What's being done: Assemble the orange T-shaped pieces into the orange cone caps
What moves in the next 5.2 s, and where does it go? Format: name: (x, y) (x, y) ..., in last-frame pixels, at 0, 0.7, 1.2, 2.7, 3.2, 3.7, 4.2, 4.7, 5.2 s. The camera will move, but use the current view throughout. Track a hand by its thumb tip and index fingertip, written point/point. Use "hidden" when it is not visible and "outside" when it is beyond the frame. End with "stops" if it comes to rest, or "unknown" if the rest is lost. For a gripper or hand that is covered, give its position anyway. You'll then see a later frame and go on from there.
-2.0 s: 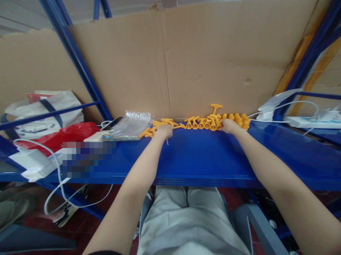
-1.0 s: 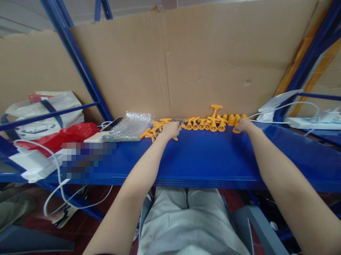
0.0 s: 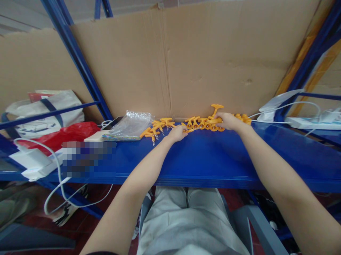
orange T-shaped corkscrew piece: (187, 130) (187, 127) (187, 127) (188, 126) (188, 124) (188, 124) (188, 125) (188, 124) (210, 111)
orange cone cap: (216, 121) (208, 125) (207, 125) (199, 123) (200, 122) (200, 124) (200, 123) (199, 124) (219, 113)
left hand: (185, 133)/(187, 132) (184, 131)/(186, 130) (184, 130)/(185, 129) (187, 127)/(188, 126) (187, 125)/(187, 125) (187, 125)/(187, 125) (187, 126)/(187, 125) (188, 126)/(188, 124) (183, 127)/(187, 125)
right hand: (217, 124)/(213, 120) (207, 129)/(203, 126) (207, 128)/(204, 125) (201, 125)/(201, 120) (200, 126)/(201, 120) (201, 117)/(203, 128) (200, 127)/(199, 123) (200, 121)/(201, 126) (213, 115)/(215, 109)

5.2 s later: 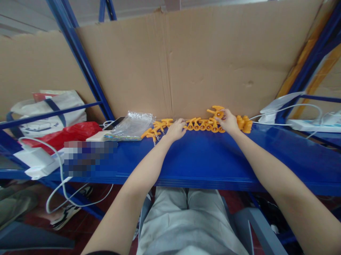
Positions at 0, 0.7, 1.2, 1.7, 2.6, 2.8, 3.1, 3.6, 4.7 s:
orange cone cap: (220, 115) (215, 127) (214, 128) (214, 128) (214, 128) (214, 128) (214, 128) hidden hidden
orange T-shaped corkscrew piece: hidden hidden (167, 122) (167, 122) (179, 131) (180, 128) (182, 126) (187, 128) (188, 126)
orange cone cap: hidden (241, 125) (238, 124) (235, 124) (232, 129) (231, 129) (228, 126) (208, 124) (202, 125)
left hand: (184, 128)/(187, 126) (176, 131)/(181, 127) (173, 132)/(177, 132) (177, 119)/(175, 121) (179, 133)/(179, 133) (180, 129)/(179, 129) (181, 127)/(181, 126) (184, 129)/(186, 128) (186, 127)/(190, 126)
right hand: (214, 116)/(216, 111) (221, 124)/(216, 118) (233, 127)/(232, 118) (235, 125)/(232, 120) (228, 125)/(232, 121) (225, 126)/(231, 124) (227, 128)/(230, 123) (211, 125)/(206, 122) (201, 127)/(195, 123)

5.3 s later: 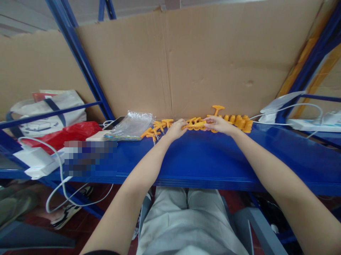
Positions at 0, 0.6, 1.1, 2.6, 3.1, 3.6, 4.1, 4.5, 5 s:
orange T-shaped corkscrew piece: (188, 125) (187, 125) (187, 126) (190, 125) (210, 114) (214, 115) stops
orange cone cap: (200, 125) (200, 124) (199, 124) (202, 123) (220, 117) (221, 120) (218, 124) stops
left hand: (186, 127)/(189, 127) (188, 127)/(189, 127) (188, 126)/(188, 127) (189, 126)/(190, 125) (172, 129)/(176, 123) (170, 130)/(172, 129) (175, 131)/(176, 130) (173, 125)/(175, 124) (175, 121)/(175, 122)
right hand: (202, 125)/(202, 123) (202, 126)/(202, 123) (201, 123)/(201, 125) (203, 117)/(201, 123) (213, 117)/(217, 115) (217, 120)/(221, 116) (217, 125)/(217, 119) (220, 127)/(217, 119) (222, 129)/(217, 122)

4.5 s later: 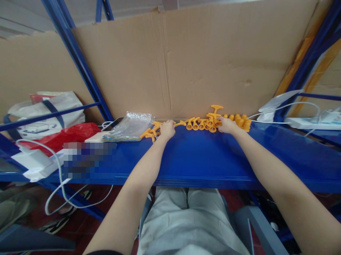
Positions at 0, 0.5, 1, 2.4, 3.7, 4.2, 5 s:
orange T-shaped corkscrew piece: (180, 124) (177, 125) (178, 132) (181, 125) (185, 125) stops
orange cone cap: (240, 123) (240, 123) hidden hidden (199, 124) stops
left hand: (172, 125)/(174, 124) (174, 121)/(174, 122) (181, 123)/(179, 126) (180, 125)/(182, 125) (186, 126)/(186, 124) stops

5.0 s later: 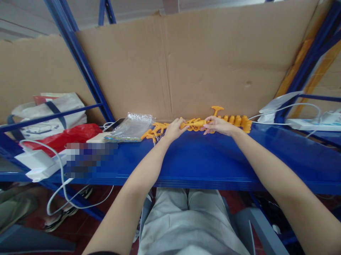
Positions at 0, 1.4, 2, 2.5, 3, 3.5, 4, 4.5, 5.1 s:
right hand: (200, 125)/(203, 123) (198, 119)/(202, 128) (205, 117)/(204, 125) (206, 118)/(207, 126) (200, 120)/(203, 127) (199, 128)/(197, 126) (199, 129)/(199, 127) (199, 128)/(200, 129) (199, 126)/(205, 129)

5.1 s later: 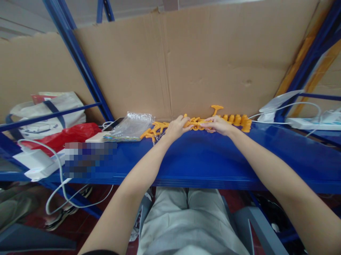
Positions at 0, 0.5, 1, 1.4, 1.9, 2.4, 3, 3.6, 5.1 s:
orange T-shaped corkscrew piece: (188, 123) (187, 123) (187, 125) (187, 124) (188, 126) (188, 125) (193, 126) (203, 112) hidden
orange cone cap: (203, 123) (202, 123) (202, 125) (202, 124) (202, 127) (202, 127) (200, 131) (211, 112) hidden
left hand: (191, 126)/(189, 120) (191, 126)/(188, 121) (190, 127)/(188, 123) (190, 127)/(188, 122) (190, 128)/(189, 124) (191, 128)/(189, 123) (191, 128)/(197, 117) (198, 127)/(203, 123) (186, 116)/(188, 118)
right hand: (198, 126)/(205, 128) (196, 124)/(201, 129) (195, 127)/(198, 129) (194, 126)/(198, 130) (195, 132)/(199, 131) (196, 130)/(203, 132) (194, 134)/(197, 134) (203, 115)/(205, 114) (245, 124)/(245, 121)

